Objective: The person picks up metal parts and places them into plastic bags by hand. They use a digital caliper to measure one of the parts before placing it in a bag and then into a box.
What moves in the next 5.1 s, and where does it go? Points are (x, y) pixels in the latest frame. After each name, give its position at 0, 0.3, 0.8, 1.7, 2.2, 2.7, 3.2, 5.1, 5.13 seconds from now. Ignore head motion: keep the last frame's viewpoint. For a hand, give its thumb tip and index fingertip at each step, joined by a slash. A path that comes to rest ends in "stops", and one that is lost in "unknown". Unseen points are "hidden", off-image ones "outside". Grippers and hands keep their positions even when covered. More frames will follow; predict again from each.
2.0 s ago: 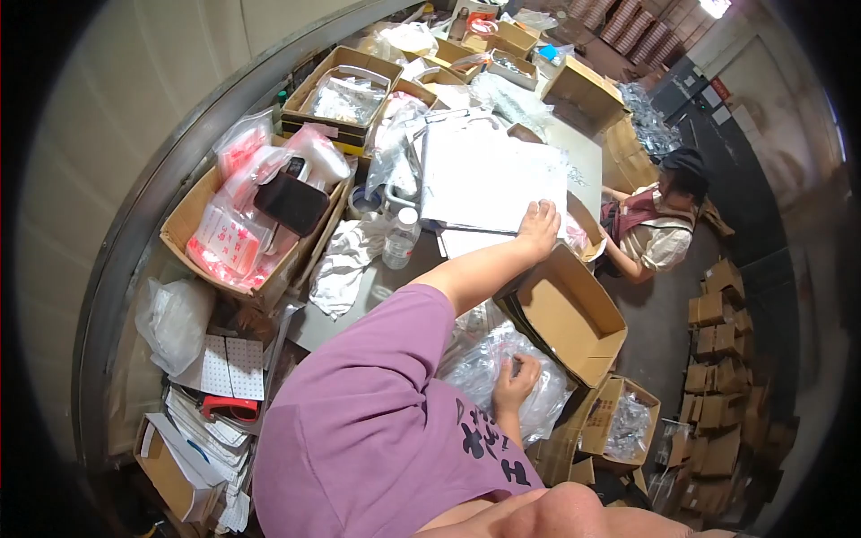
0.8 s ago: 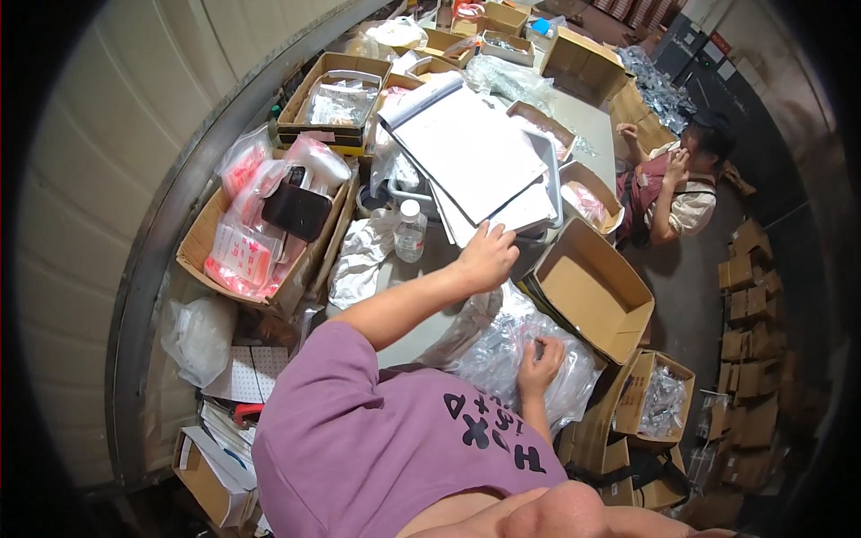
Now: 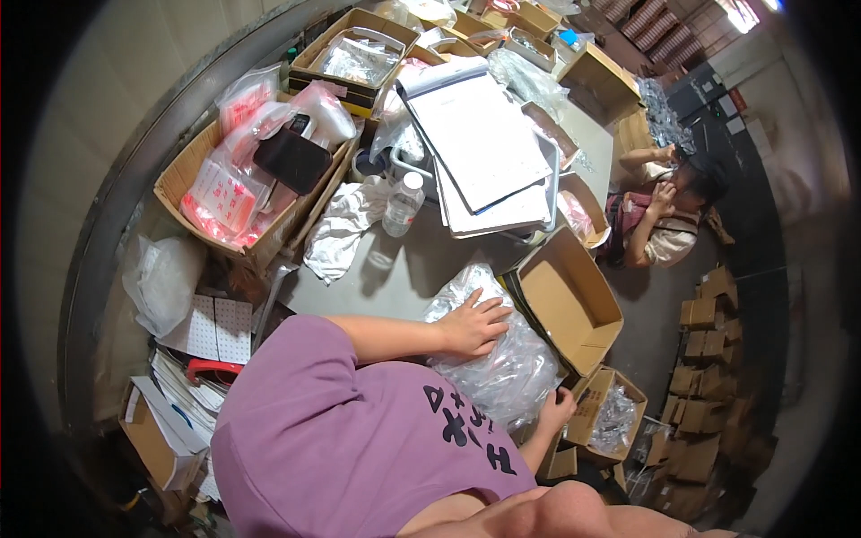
large clear plastic bag: (495, 350) (491, 346) (487, 355) (475, 346) (476, 347) (482, 349) (477, 344) (487, 351) (488, 352)
left hand: (493, 343)/(504, 325) (493, 340)/(503, 323) (502, 339)/(508, 321) (525, 398)/(517, 392) (524, 400)/(514, 399) (534, 405)/(517, 395) (517, 398)/(514, 391) stops
right hand: (553, 392)/(563, 390) (534, 398)/(536, 398) (535, 404)/(534, 404) (516, 398)/(515, 393) (526, 398)/(524, 398) (530, 409)/(529, 401) (524, 403)/(527, 396) (521, 399)/(517, 396) (522, 402)/(518, 398)

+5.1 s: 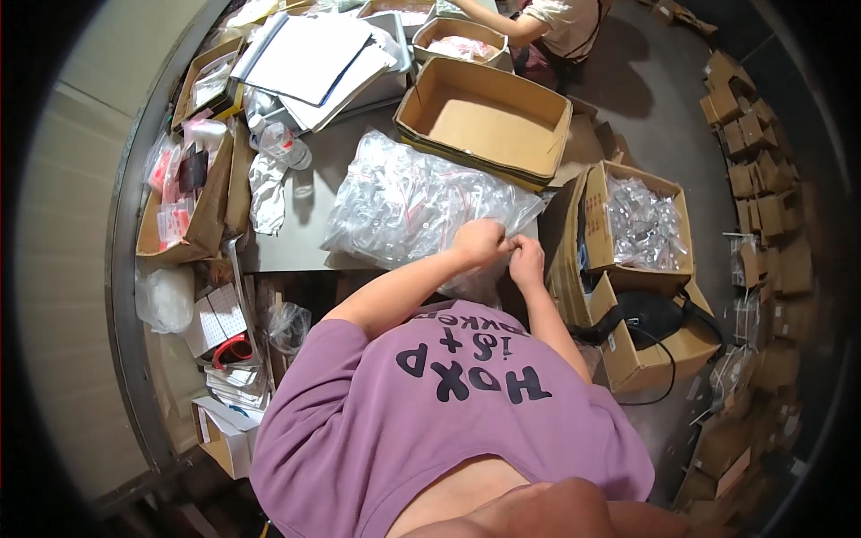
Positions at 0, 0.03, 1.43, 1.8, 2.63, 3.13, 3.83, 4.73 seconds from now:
small zip bag with metal handles: hidden hidden (541, 248) (507, 227) (518, 224) (514, 210) (520, 209) (518, 228)
left hand: (506, 242)/(494, 244) (506, 241)/(495, 243) (477, 213)/(475, 226) (490, 203)/(515, 232) (499, 252)/(507, 221) (491, 225)/(489, 212) (492, 223)/(496, 201) (509, 261)/(512, 205)
right hand: (519, 248)/(512, 246) (523, 251)/(516, 248) (558, 236)/(543, 225) (522, 259)/(511, 253) (539, 228)/(547, 202) (547, 221)/(550, 193) (533, 227)/(554, 189) (544, 224)/(556, 191)

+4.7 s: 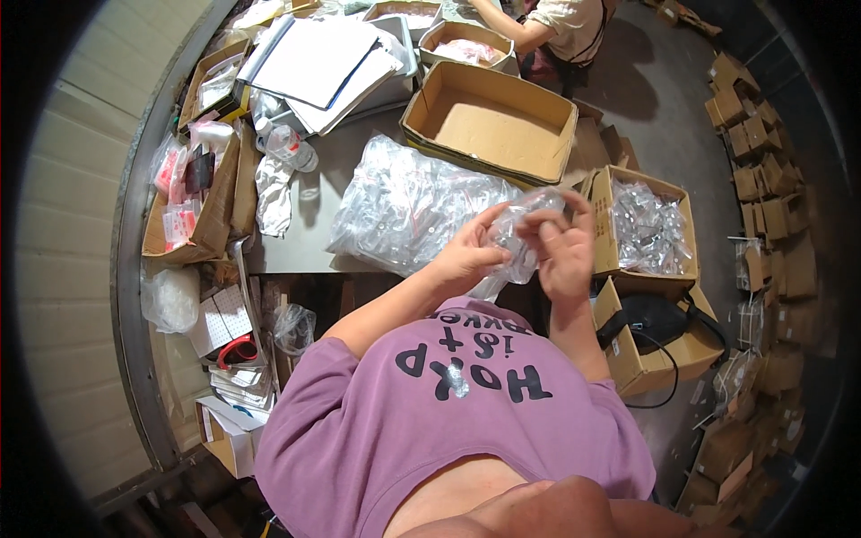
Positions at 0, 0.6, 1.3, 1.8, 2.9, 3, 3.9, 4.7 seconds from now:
small zip bag with metal handles: (522, 231) (517, 224) (533, 226) (546, 253) (542, 249) (537, 249) (434, 207) (386, 199)
left hand: (513, 264)/(516, 208) (477, 205)/(508, 212) (482, 228)/(495, 242) (504, 242)/(514, 225) (503, 264)/(512, 244) (500, 267)/(510, 239) (402, 221)/(414, 212) (349, 197)/(362, 207)
right hand: (548, 227)/(560, 195) (537, 233)/(538, 202) (544, 241)/(544, 220) (583, 244)/(584, 242) (551, 240)/(560, 216) (540, 241)/(554, 215) (484, 209)/(481, 198) (449, 202)/(445, 202)

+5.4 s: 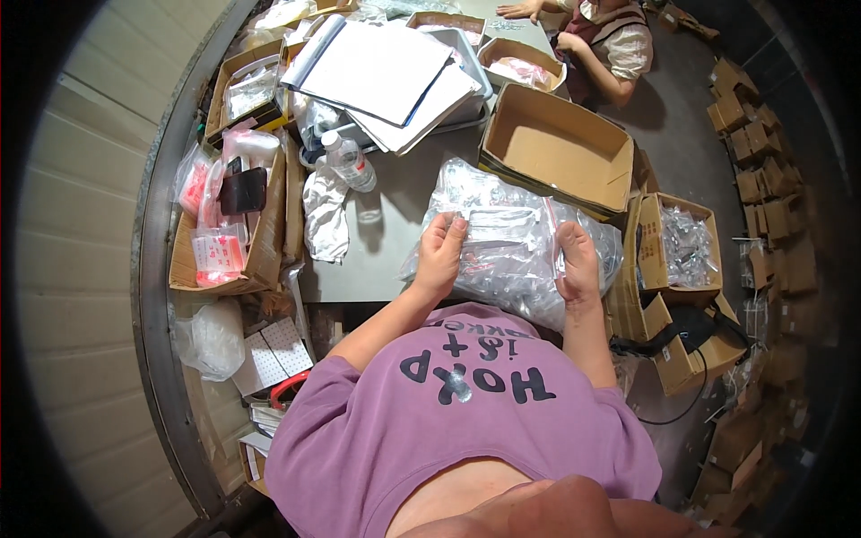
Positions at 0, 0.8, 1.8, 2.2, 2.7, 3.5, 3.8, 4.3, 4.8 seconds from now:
large clear plastic bag: (511, 256) (513, 248) (508, 250) (506, 254) (458, 264) (463, 219) (444, 227) (443, 218) (465, 154)
small zip bag with metal handles: (506, 234) (598, 215) (574, 164) stops
left hand: (461, 219)/(470, 218) (441, 230)/(436, 222) (435, 204)/(439, 214) (437, 216)/(442, 229) (398, 264)/(390, 247) (451, 233)/(435, 193) (396, 272)/(354, 263) (345, 229)/(367, 208) (309, 91)/(354, 79)
right hand: (566, 229)/(557, 239) (615, 204)/(608, 207) (577, 272)/(572, 273) (580, 272)/(567, 284) (530, 259)/(513, 274) (514, 205)/(514, 195) (499, 139)/(476, 145) (533, 119)/(496, 129) (620, 67)/(565, 62)

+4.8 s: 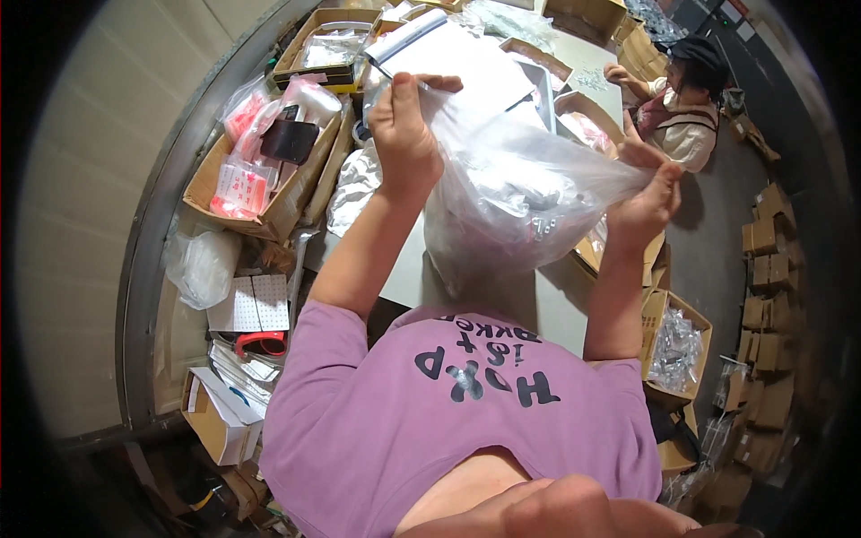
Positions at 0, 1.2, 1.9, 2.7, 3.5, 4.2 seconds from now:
large clear plastic bag: (518, 195) (497, 200) (531, 255) (553, 252) (596, 174) (712, 299)
pile of small bags of metal parts: hidden (467, 255) (459, 246) (480, 252) (498, 247) (524, 246)
left hand: (400, 75)/(444, 82) (468, 295)/(446, 240) (479, 290)/(458, 244) (495, 271)/(476, 207) (508, 281)/(510, 233) (497, 267)/(490, 209)
right hand: (685, 169)/(638, 144) (533, 195)/(522, 186) (601, 259)/(597, 246) (601, 250)/(620, 232) (661, 153)/(660, 140) (778, 341)/(781, 332)

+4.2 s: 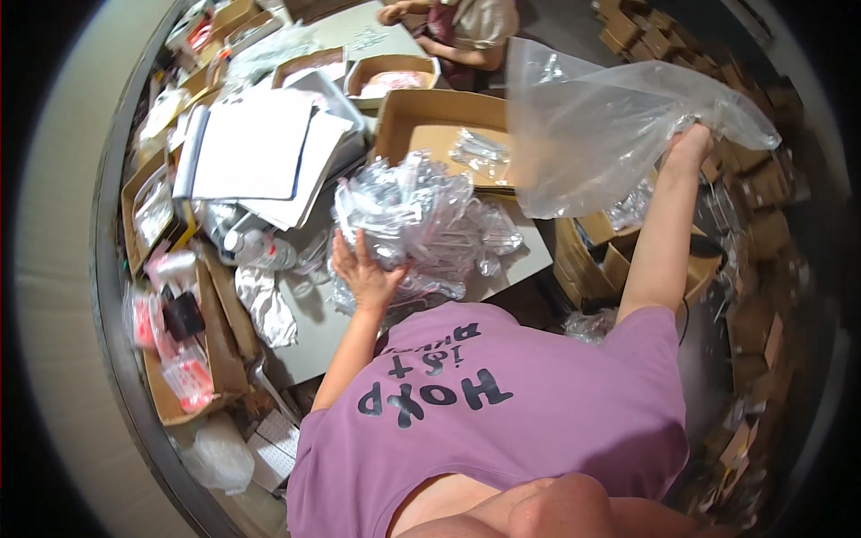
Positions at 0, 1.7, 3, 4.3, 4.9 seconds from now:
large clear plastic bag: (612, 128) (668, 179) (675, 193) stops
small zip bag with metal handles: hidden hidden (486, 237) (480, 240) (468, 260)
pile of small bags of metal parts: (417, 226) (409, 242) (397, 240) (384, 242) (377, 237)
left hand: (410, 263)/(359, 229) (379, 270)/(329, 243) (426, 321)/(371, 306) (396, 312)/(357, 297) (451, 290)/(458, 269)
right hand: (707, 110)/(703, 100) (669, 196)/(675, 189) (583, 163)/(582, 139) (470, 261)/(468, 244) (497, 266)/(492, 263)

